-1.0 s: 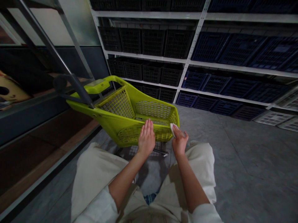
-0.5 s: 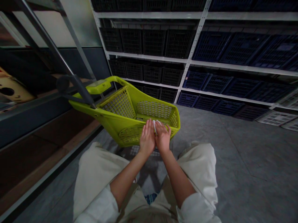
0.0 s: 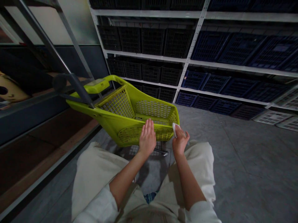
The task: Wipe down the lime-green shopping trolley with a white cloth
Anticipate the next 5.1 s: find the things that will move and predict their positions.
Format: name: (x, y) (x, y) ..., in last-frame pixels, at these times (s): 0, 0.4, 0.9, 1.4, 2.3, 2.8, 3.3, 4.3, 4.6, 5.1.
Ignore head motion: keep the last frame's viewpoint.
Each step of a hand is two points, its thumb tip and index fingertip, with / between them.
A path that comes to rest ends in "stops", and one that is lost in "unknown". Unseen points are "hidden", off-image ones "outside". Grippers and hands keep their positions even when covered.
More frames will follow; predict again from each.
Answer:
lime-green shopping trolley: (133, 113) (133, 113) (132, 113) (133, 113) (133, 113) (134, 114) (133, 114) (139, 111) (141, 110) (144, 110)
white cloth: (175, 129) (156, 125) (171, 127) (167, 126) (168, 127) (173, 132) (146, 146) (132, 143) (136, 140) (166, 129)
left hand: (154, 132)/(152, 120) (152, 132)/(152, 121) (154, 132)/(153, 120) (152, 132)/(152, 120) (153, 133)/(153, 120) (151, 133)/(148, 121) (130, 129)/(125, 117) unknown
right hand: (178, 138)/(174, 125) (160, 133)/(153, 123) (174, 135)/(169, 124) (172, 136)/(166, 123) (174, 137)/(167, 125) (177, 140)/(171, 130) (154, 156)/(144, 143) (138, 149)/(131, 140) (140, 146)/(133, 138) (173, 139)/(165, 127)

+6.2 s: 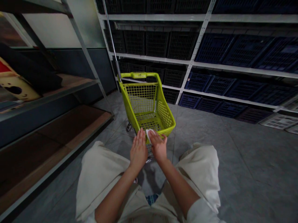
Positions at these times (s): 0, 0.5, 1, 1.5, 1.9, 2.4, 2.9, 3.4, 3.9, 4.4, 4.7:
white cloth: (149, 134) (172, 127) (151, 132) (156, 131) (163, 129) (150, 132) (170, 126) (163, 128) (152, 131) (173, 125) (153, 131)
right hand: (156, 143)/(149, 131) (178, 136)/(170, 125) (158, 140)/(148, 132) (161, 140)/(153, 129) (171, 137)/(162, 127) (154, 142)/(147, 131) (173, 136)/(168, 124) (170, 137)/(162, 127) (157, 142)/(148, 130) (177, 134)/(171, 123) (159, 142)/(150, 131)

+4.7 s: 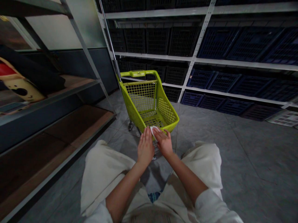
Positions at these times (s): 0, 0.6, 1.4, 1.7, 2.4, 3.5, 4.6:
white cloth: (154, 130) (155, 130) (155, 130) (172, 124) (168, 126) (156, 131) (166, 127)
right hand: (160, 140)/(150, 130) (163, 138)/(155, 128) (160, 140)/(151, 129) (178, 133)/(169, 122) (176, 135)/(167, 124) (162, 141)/(153, 130) (173, 134)/(164, 126)

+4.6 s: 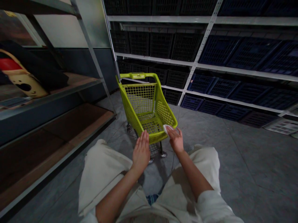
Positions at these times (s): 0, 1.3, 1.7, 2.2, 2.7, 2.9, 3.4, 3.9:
white cloth: (167, 129) (152, 132) (173, 126) (167, 128) (152, 132) (162, 129) (153, 133) (174, 125)
right hand: (173, 136)/(165, 128) (158, 141)/(149, 132) (176, 135)/(171, 124) (173, 136)/(165, 126) (158, 142)/(149, 132) (169, 138)/(161, 128) (159, 143)/(151, 131) (177, 133)/(171, 123)

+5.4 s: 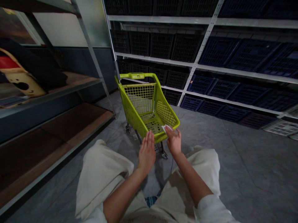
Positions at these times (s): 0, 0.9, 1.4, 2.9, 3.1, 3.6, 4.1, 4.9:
white cloth: (165, 128) (152, 133) (159, 131) (161, 130) (153, 132) (168, 128) (174, 125) (174, 125)
right hand: (170, 139)/(163, 127) (159, 143)/(149, 133) (164, 142)/(157, 129) (165, 141)/(159, 129) (160, 145)/(150, 133) (172, 139)/(166, 127) (179, 137)/(172, 124) (179, 134)/(174, 123)

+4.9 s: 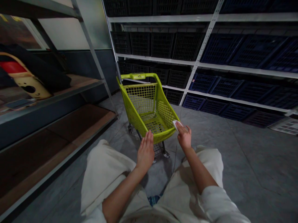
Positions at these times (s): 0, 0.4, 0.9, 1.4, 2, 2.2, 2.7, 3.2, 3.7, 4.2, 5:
white cloth: (176, 125) (154, 133) (172, 126) (167, 128) (155, 132) (174, 125) (154, 133) (171, 127) (171, 126) (156, 133) (156, 133)
right hand: (181, 134)/(175, 123) (159, 142)/(149, 132) (175, 135)/(170, 125) (174, 139)/(165, 128) (164, 143)/(153, 133) (179, 135)/(171, 125) (160, 144)/(151, 133) (175, 136)/(168, 125) (178, 135)/(170, 125) (163, 143)/(154, 132) (163, 143)/(154, 133)

